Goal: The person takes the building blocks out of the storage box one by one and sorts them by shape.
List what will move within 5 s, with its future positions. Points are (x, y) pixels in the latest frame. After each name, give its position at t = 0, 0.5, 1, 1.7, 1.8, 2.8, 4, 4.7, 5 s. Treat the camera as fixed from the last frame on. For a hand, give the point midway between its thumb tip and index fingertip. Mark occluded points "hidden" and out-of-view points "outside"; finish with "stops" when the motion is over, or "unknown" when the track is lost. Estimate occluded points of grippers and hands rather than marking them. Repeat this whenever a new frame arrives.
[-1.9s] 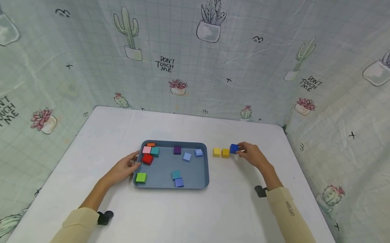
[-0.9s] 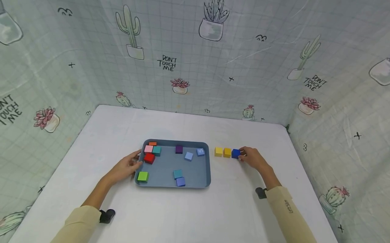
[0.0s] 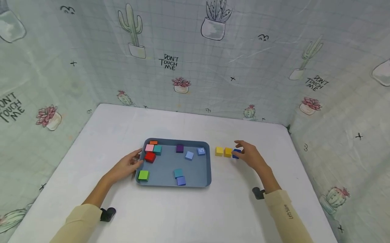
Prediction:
right hand: (232, 148) (219, 146) (206, 143) (187, 144) (184, 144) (169, 146) (157, 152) stops

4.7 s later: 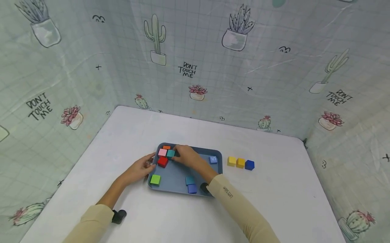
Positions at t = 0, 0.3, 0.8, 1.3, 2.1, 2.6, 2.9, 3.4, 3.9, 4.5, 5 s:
teal cube: (171, 154) (173, 155) (174, 156) (175, 158) (189, 152) (202, 151) (208, 151) (218, 152) (226, 153) (239, 154) (251, 155)
right hand: (171, 156) (173, 158) (172, 157) (176, 158) (190, 153) (203, 152) (209, 152) (219, 153) (227, 155) (241, 155) (253, 156)

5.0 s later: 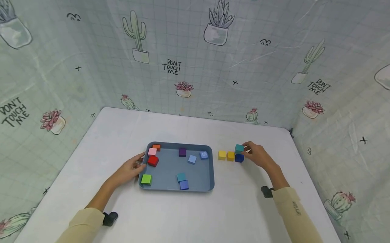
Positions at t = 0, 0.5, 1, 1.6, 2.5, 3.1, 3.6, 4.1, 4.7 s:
teal cube: (239, 148) (250, 153) (249, 156) stops
right hand: (242, 150) (253, 153) (251, 157) (250, 157) (250, 151) (234, 145) (218, 144) (208, 144) (194, 144)

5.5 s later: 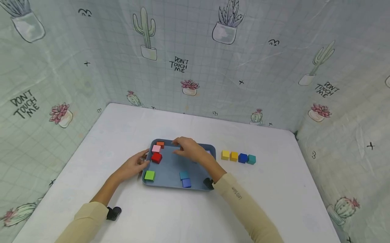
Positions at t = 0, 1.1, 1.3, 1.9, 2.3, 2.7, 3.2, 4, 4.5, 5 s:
red cube: (157, 158) (157, 158) (155, 157) (156, 157) (157, 157) (160, 155) (167, 152) (184, 152) (195, 149) (204, 149)
right hand: (171, 149) (156, 160) (156, 159) (157, 160) (158, 159) (162, 158) (170, 154) (187, 153) (198, 150) (207, 150)

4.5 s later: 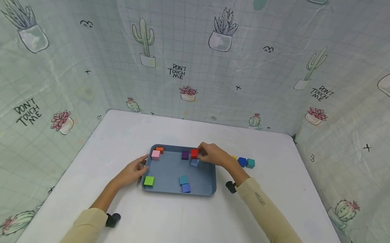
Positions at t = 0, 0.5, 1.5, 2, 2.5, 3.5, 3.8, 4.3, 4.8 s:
red cube: (194, 153) (203, 153) (220, 152) (235, 153) (247, 154) (262, 162) (261, 164) stops
right hand: (197, 155) (205, 154) (223, 154) (238, 154) (251, 155) (264, 164) (263, 166) stops

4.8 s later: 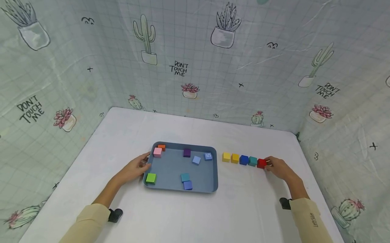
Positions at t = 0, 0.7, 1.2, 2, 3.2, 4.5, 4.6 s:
right hand: (264, 165) (267, 164) (261, 156) (229, 151) (200, 156) (182, 164) (182, 167)

